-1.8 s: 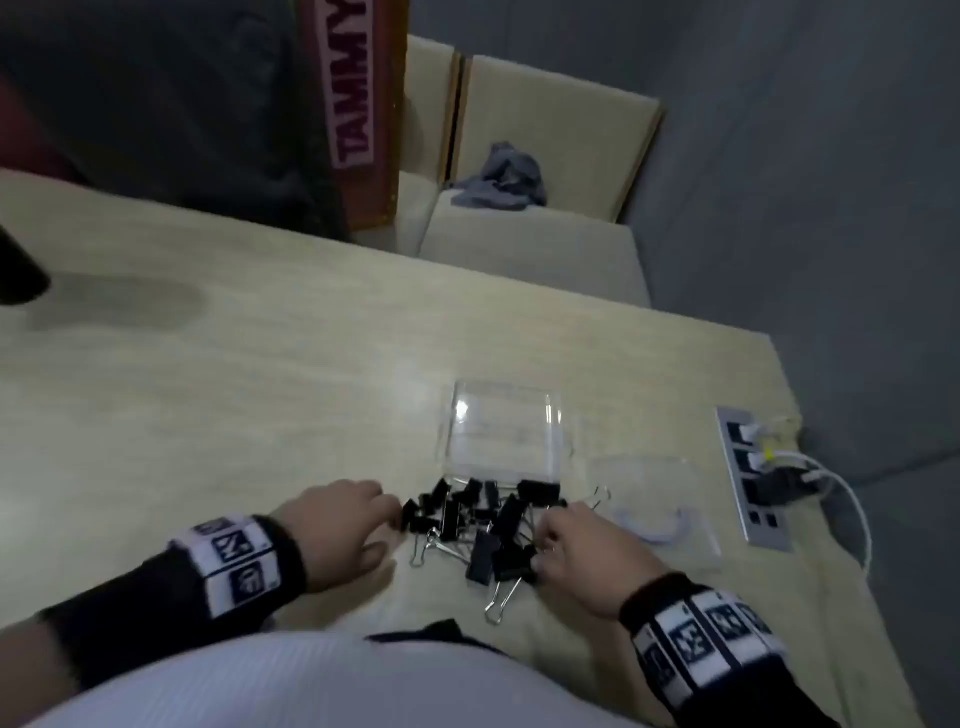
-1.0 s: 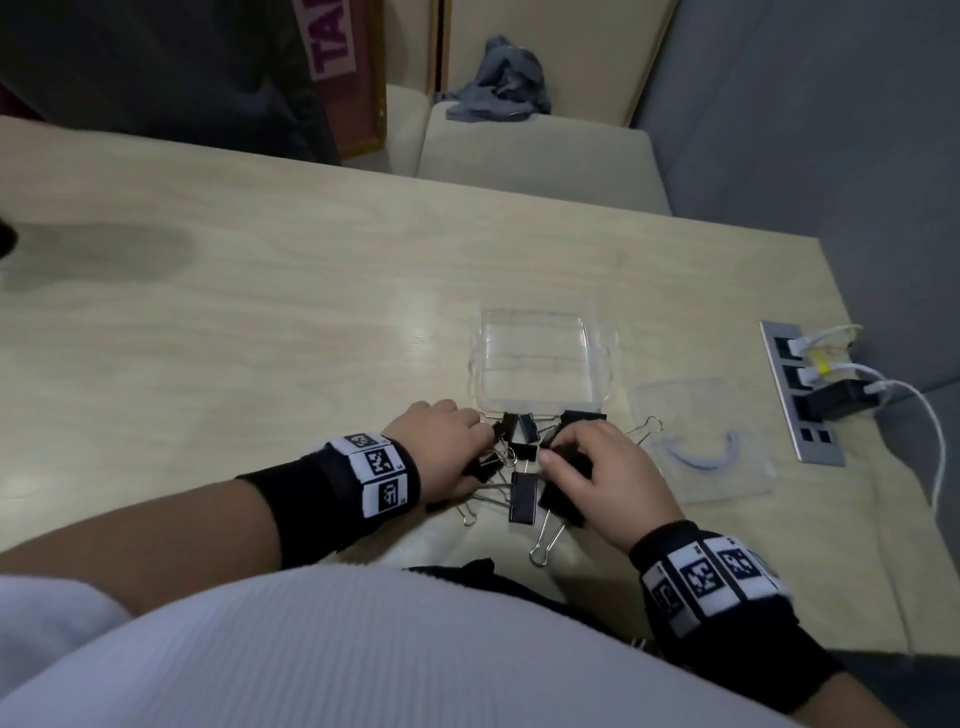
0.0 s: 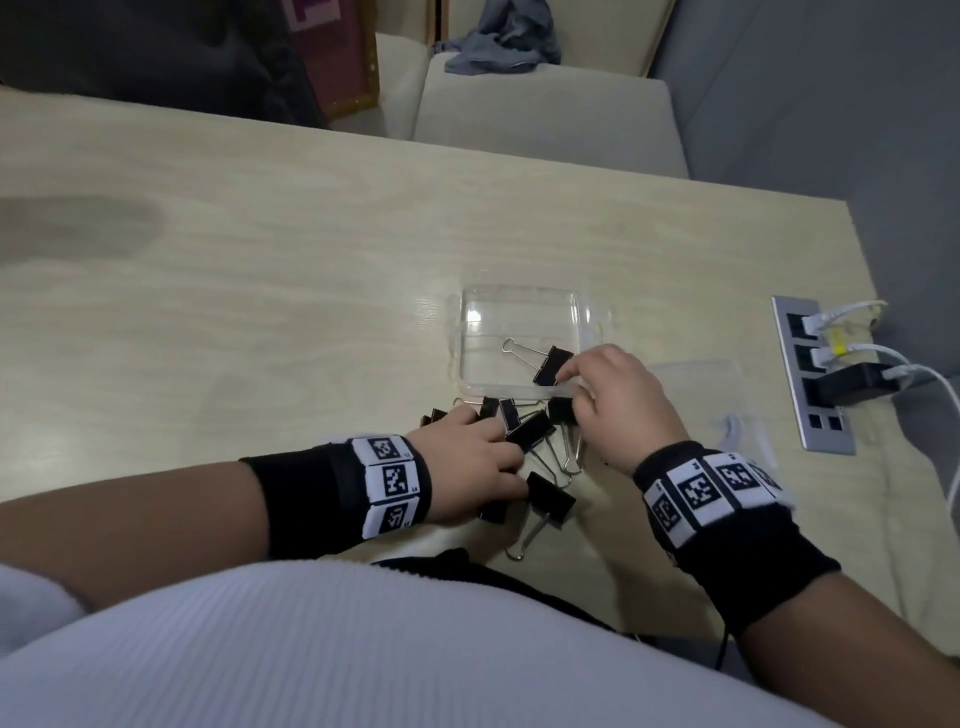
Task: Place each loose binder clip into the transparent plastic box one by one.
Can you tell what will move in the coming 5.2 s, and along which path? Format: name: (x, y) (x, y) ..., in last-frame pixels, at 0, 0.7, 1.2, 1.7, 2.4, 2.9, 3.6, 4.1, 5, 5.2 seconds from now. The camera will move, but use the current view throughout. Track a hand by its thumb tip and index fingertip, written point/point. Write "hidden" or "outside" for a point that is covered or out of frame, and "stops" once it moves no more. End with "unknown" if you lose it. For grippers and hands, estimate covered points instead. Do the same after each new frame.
large black binder clip: (495, 507) (489, 330) (503, 376) hidden hidden hidden hidden hidden hidden (457, 375)
large black binder clip: (550, 498) (528, 487) (520, 481) (555, 355) (548, 370) (551, 369) (554, 367) (516, 352) (494, 367) (494, 367)
large black binder clip: (530, 431) (530, 431) (530, 431) (530, 431) (518, 452) (525, 456) (525, 450) (543, 381) (541, 366) (541, 366)
large black binder clip: (562, 410) (562, 410) (562, 410) (562, 410) (562, 410) (562, 410) (562, 410) (566, 420) (570, 433) (608, 393)
left hand: (473, 504)/(505, 496) (493, 330)/(465, 324) (490, 372)/(501, 356) (491, 397)/(499, 370) (489, 386)/(499, 357) (500, 409)/(518, 372) (522, 398)/(545, 365) (518, 370)/(522, 329) (478, 366)/(481, 359) (455, 356)/(460, 349)
right hand: (580, 387)/(559, 379) (528, 503)/(512, 451) (519, 495)/(500, 459) (540, 370)/(562, 325) (526, 468)/(536, 451) (534, 471)/(541, 456) (533, 469)/(540, 451) (525, 384)/(526, 359) (556, 441)/(585, 419) (590, 397)/(621, 378)

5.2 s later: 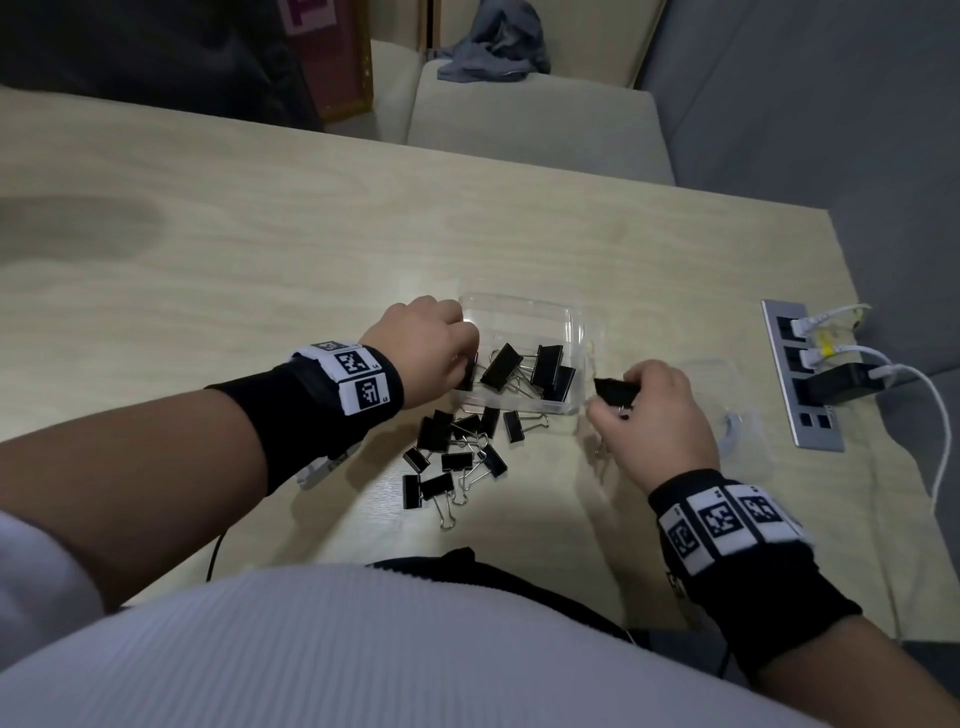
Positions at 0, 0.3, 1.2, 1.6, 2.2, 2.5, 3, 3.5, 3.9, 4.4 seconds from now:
large black binder clip: (615, 392) (534, 362) (506, 355) stops
large black binder clip: hidden hidden (596, 443) (589, 365) (555, 360) stops
small black binder clip: (494, 461) (494, 461) (494, 461) (494, 461) (494, 461) (494, 461) (496, 462) (505, 451) (513, 442) (546, 357)
left hand: (463, 357)/(467, 351) (471, 355)/(478, 335) (471, 390)/(493, 360) (487, 375)/(508, 333) (505, 364)/(506, 358) (490, 372)/(498, 364) (486, 403)/(510, 365) (461, 475)/(479, 448) (462, 453)/(476, 437) (449, 459)/(474, 441)
right hand: (595, 397)/(624, 378) (524, 384)/(533, 334) (599, 451)/(593, 430) (574, 370)/(567, 348) (547, 369)/(544, 337) (547, 390)/(541, 370) (504, 476)/(495, 440) (512, 466)/(510, 439) (514, 460)/(516, 424) (540, 375)/(553, 345)

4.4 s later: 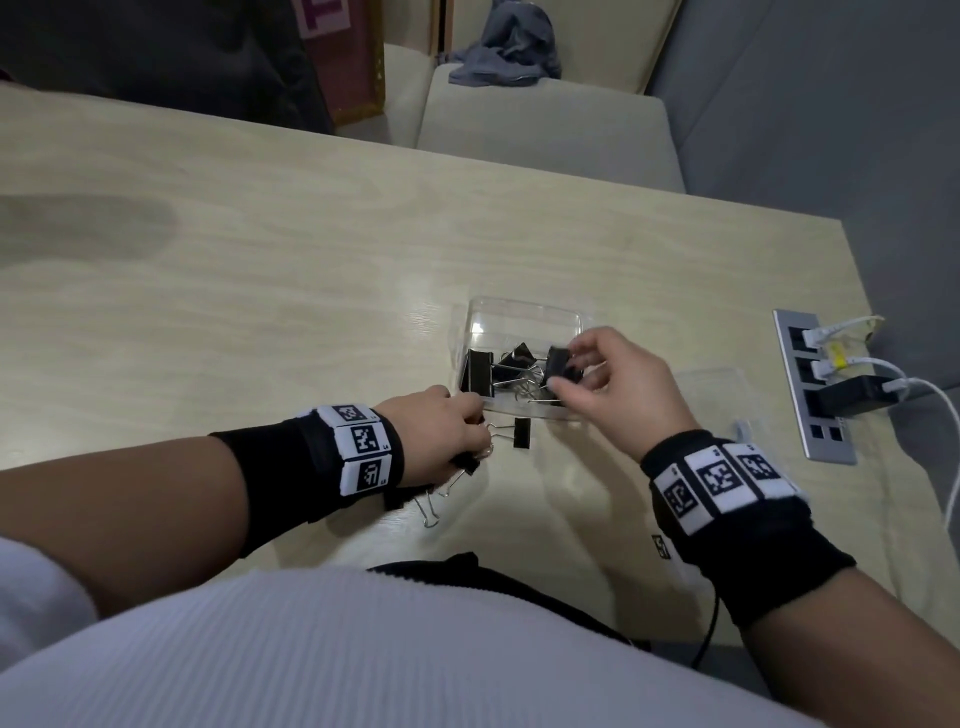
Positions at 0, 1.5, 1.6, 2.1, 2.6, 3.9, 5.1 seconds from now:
small black binder clip: hidden (413, 482) (425, 474) (439, 477) (488, 342) (499, 325) (499, 325)
small black binder clip: (465, 461) (483, 469) (483, 469) (483, 469) (483, 469) (510, 461) hidden
small black binder clip: (557, 365) (544, 325) stops
small black binder clip: (522, 432) hidden hidden (527, 444) (554, 336) (572, 331) (572, 331)
small black binder clip: (424, 463) (424, 463) (424, 463) (424, 463) (424, 463) (453, 454) hidden
left hand: (457, 465)/(482, 446) (404, 509)/(447, 448) (413, 500)/(444, 450) (420, 486)/(458, 459) (492, 361)/(490, 330) (444, 467)/(465, 447) (490, 387)/(482, 380)
right hand: (551, 383)/(564, 353) (530, 460)/(503, 443) (535, 462)/(511, 445) (544, 457)/(521, 455) (546, 351)/(549, 336) (514, 473)/(510, 447) (566, 404)/(578, 370)

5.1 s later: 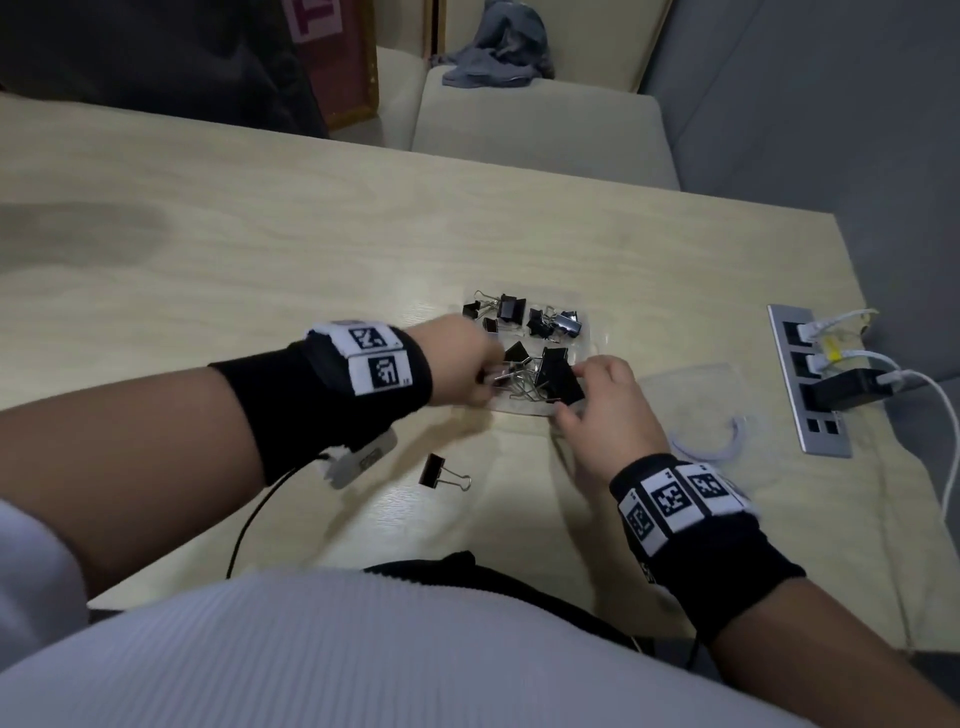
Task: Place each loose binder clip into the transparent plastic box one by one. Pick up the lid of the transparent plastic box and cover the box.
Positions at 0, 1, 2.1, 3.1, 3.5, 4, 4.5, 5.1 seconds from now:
transparent plastic box: (523, 354) (523, 357) (510, 372) (497, 382) (503, 387) stops
transparent lid with handle: (702, 426) (702, 426) (702, 426) (702, 426) (702, 426) (702, 426) (671, 420) (641, 433)
left hand: (485, 387)/(477, 380) (464, 376)/(482, 326) (485, 355)/(491, 301) (472, 368)/(477, 303) (484, 379)/(505, 321) (507, 419)/(531, 366) (501, 446)/(528, 395) (498, 449)/(543, 392)
right hand: (562, 402)/(573, 369) (507, 475)/(489, 470) (511, 479)/(516, 474) (499, 374)/(506, 348) (532, 418)/(554, 394) (573, 377)/(586, 375) (611, 435)/(649, 422) (666, 424)/(712, 418)

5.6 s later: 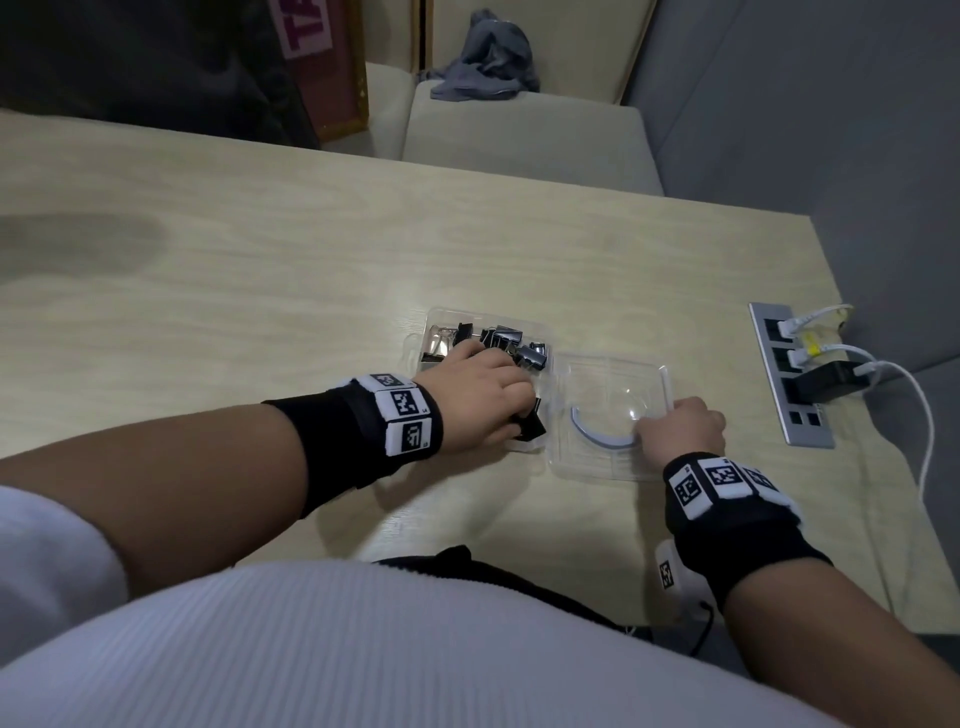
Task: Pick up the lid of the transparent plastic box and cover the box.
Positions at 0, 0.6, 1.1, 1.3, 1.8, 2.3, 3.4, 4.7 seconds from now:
transparent lid with handle: (612, 419) (608, 424) (610, 422) (609, 421) (608, 422) (608, 423) (492, 346) (482, 367)
large black binder clip: hidden hidden (504, 388) (501, 392) (509, 383) (496, 357) hidden hidden
left hand: (511, 433)/(516, 407) (512, 412)/(517, 401) (490, 402)/(493, 376) (479, 403)/(481, 378) (509, 387)/(485, 378) (491, 372)/(453, 390) (433, 314)/(425, 324) (425, 343)/(402, 337)
right hand: (649, 424)/(678, 415) (646, 423)/(677, 419) (644, 423)/(679, 419) (645, 423)/(678, 420) (644, 423)/(679, 419) (642, 424)/(678, 417) (568, 343)/(576, 322) (545, 365)/(571, 354)

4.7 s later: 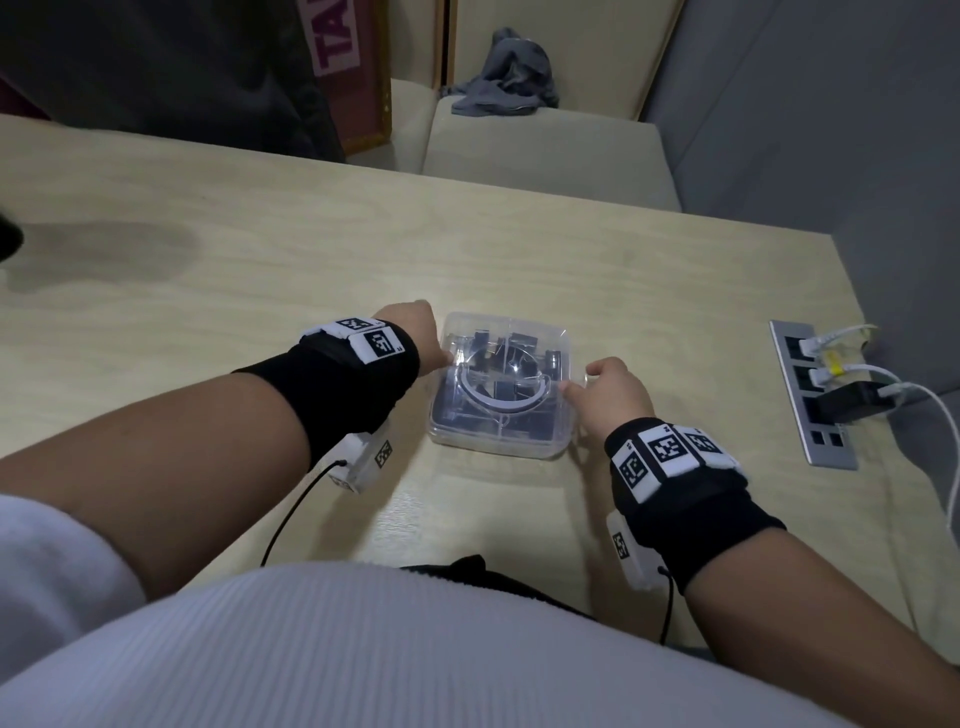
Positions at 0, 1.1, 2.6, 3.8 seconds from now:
left hand: (447, 354)/(424, 347) (447, 341)/(432, 336) (448, 357)/(435, 379) (452, 352)/(423, 371)
right hand: (565, 378)/(590, 368) (560, 378)/(571, 355) (569, 384)/(571, 343) (573, 375)/(590, 380)

